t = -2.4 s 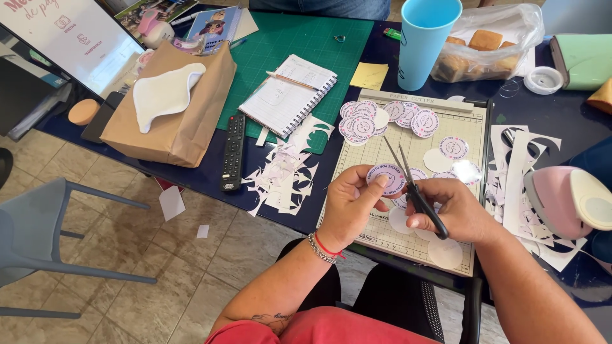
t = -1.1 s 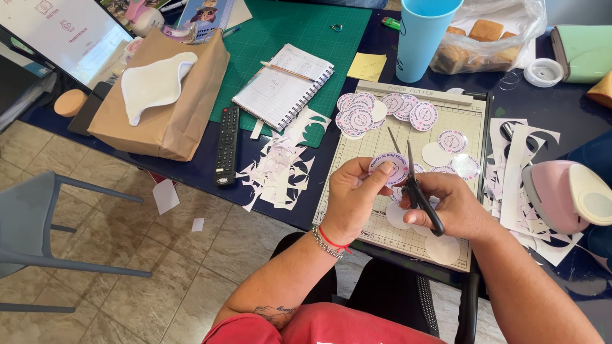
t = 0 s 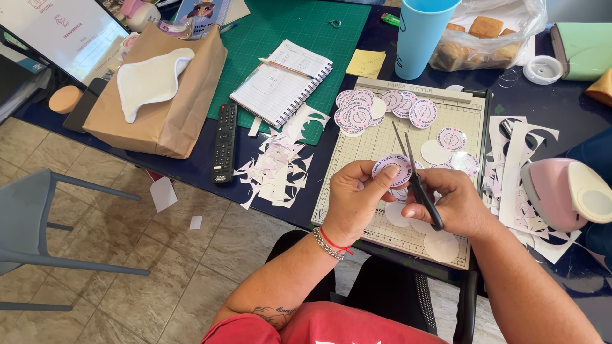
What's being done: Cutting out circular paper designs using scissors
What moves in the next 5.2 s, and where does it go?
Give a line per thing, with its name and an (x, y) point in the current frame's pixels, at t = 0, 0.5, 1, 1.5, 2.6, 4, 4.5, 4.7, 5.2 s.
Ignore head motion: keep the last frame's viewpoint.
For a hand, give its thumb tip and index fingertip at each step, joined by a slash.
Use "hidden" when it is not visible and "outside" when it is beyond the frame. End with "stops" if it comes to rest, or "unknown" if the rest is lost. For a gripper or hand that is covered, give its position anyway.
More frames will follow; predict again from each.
black-handled scissors: (416, 183) (415, 180) (413, 181) (411, 180) (408, 184) (444, 157) (456, 151) (460, 150) (449, 157)
round printed paper sticker: (392, 171) (393, 171) (389, 172) (388, 173) (379, 176) (408, 189) (413, 184) (414, 182) (408, 186)
left hand: (394, 172)/(390, 174) (394, 172)/(390, 174) (391, 172)/(387, 176) (390, 172)/(385, 175) (383, 175)/(379, 178) (405, 193)/(410, 181) (373, 184)/(387, 180) (378, 194)/(379, 162) (371, 188)/(389, 170)
right hand: (401, 213)/(408, 194) (402, 211)/(411, 195) (403, 212)/(410, 191) (402, 214)/(408, 190) (402, 220)/(406, 196) (418, 187)/(420, 162) (424, 180)/(431, 158) (426, 179)/(432, 156) (419, 184)/(427, 160)

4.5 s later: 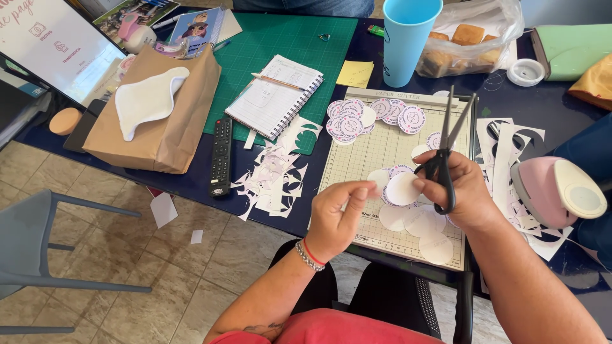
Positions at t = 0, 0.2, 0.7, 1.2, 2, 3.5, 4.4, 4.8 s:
black-handled scissors: (443, 155) (446, 154) (436, 161) (432, 171) (398, 189) stops
round printed paper sticker: (404, 188) (405, 187) (399, 191) (392, 196) (373, 182) (373, 186) (370, 187) (368, 187)
left hand: (362, 190)/(376, 185) (368, 200)/(368, 168) (362, 194)/(377, 175) (394, 198)/(388, 189) (373, 181)/(368, 178) (374, 184)/(366, 183) (370, 186)/(363, 183) (370, 187)/(362, 183)
right hand: (414, 184)/(419, 162) (416, 183)/(421, 161) (410, 188)/(416, 164) (403, 198)/(409, 172) (392, 227)/(392, 201) stops

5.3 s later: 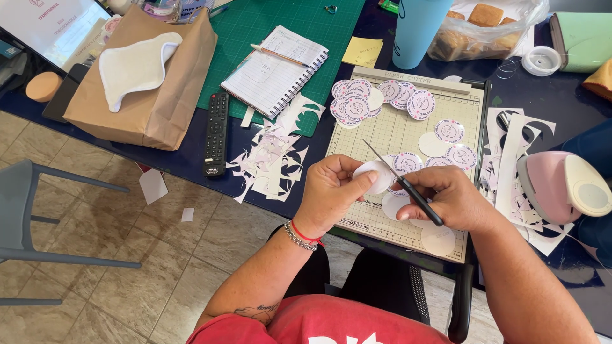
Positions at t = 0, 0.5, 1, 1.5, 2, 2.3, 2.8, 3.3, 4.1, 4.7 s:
black-handled scissors: (402, 182) (431, 160) (452, 142) (443, 148) (422, 165) (419, 168) (419, 166) (417, 168) (414, 169) (411, 172)
round printed paper sticker: (373, 177) (368, 163) (362, 112) (378, 128) (394, 152) (400, 157) (397, 157) (396, 158) (391, 159) (387, 162)
left hand: (374, 176)/(366, 170) (368, 165)/(366, 157) (353, 119)/(366, 113) (363, 137)/(378, 130) (386, 165)/(381, 144) (396, 167)/(389, 148) (394, 166)/(388, 148) (391, 167)/(387, 149) (389, 168)/(385, 149) (382, 168)/(381, 151)
right hand: (399, 219)/(401, 193) (409, 193)/(413, 162) (425, 168)/(434, 146) (420, 180)/(427, 156) (408, 202)/(404, 172) (405, 206)/(405, 185) (404, 204)/(407, 187) (402, 203)/(408, 189) (402, 204)/(408, 186) (401, 208)/(404, 184)

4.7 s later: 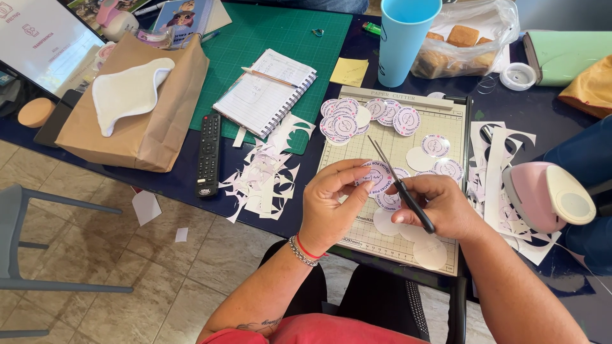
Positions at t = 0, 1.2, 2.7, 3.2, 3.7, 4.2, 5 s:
black-handled scissors: (400, 185) (396, 187) (416, 185) (448, 166) (472, 139) (474, 138) (434, 155)
round printed paper sticker: (387, 197) (387, 197) (387, 197) (387, 197) (389, 197) (388, 192) (397, 185)
left hand: (370, 184)/(368, 167) (363, 185)/(365, 169) (414, 175)/(409, 145) (356, 174)/(346, 180) (402, 207)/(385, 184) (392, 189)/(389, 176) (387, 183)/(391, 175)
right hand: (392, 222)/(394, 198) (393, 225)/(394, 201) (442, 221)/(406, 214) (481, 195)/(417, 184) (485, 161)/(437, 147) (484, 158)/(437, 146) (410, 184)/(413, 163)

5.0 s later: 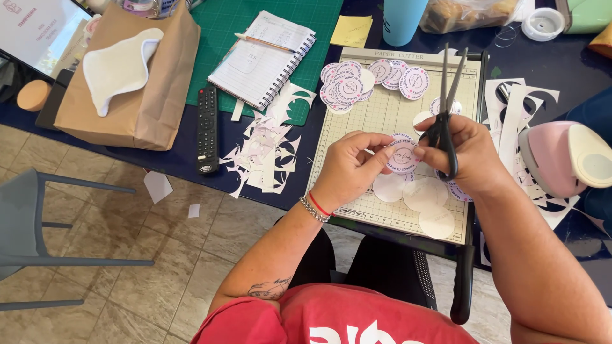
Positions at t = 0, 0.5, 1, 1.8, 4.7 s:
black-handled scissors: (443, 119) (448, 118) (421, 138) (408, 147) (424, 130)
round printed paper sticker: (403, 154) (401, 152) (377, 137) (380, 139) hidden
left hand: (390, 152)/(395, 143) (391, 154)/(387, 153) (370, 143)/(365, 142) (373, 145)/(368, 147) (405, 310)/(448, 311)
right hand: (416, 152)/(419, 129) (417, 151)/(422, 126) (405, 177)/(403, 143) (398, 185)/(401, 165) (409, 163)/(409, 136)

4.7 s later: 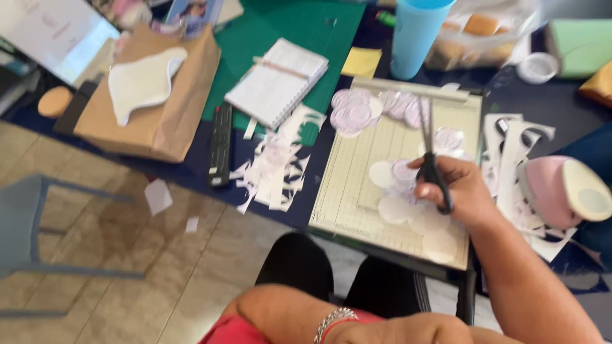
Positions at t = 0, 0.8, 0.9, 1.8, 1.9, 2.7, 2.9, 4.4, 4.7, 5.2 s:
black-handled scissors: (429, 161) (417, 175) (417, 176) (417, 177) (417, 176) (414, 178) (414, 178) (431, 167) (457, 145) (468, 140)
round printed paper sticker: hidden (388, 166) (388, 168) (393, 169) (393, 169) (389, 171) (387, 172) (366, 153) (361, 130) (364, 130)
left hand: (416, 330)/(456, 335) (383, 176)/(380, 187) (384, 177)/(380, 187) (388, 179)/(386, 187) (389, 179)/(385, 186) (383, 181)/(379, 187) (382, 181)/(378, 186) (360, 160)/(354, 164) (348, 133)/(343, 136) (412, 184)/(406, 156)
right hand: (415, 192)/(415, 167) (410, 212)/(406, 187) (410, 213)/(407, 187) (407, 213)/(411, 198) (408, 214)/(411, 194) (409, 215)/(410, 190) (409, 215)/(410, 190) (414, 201)/(417, 174) (431, 171)/(439, 151) (439, 164)/(447, 146)

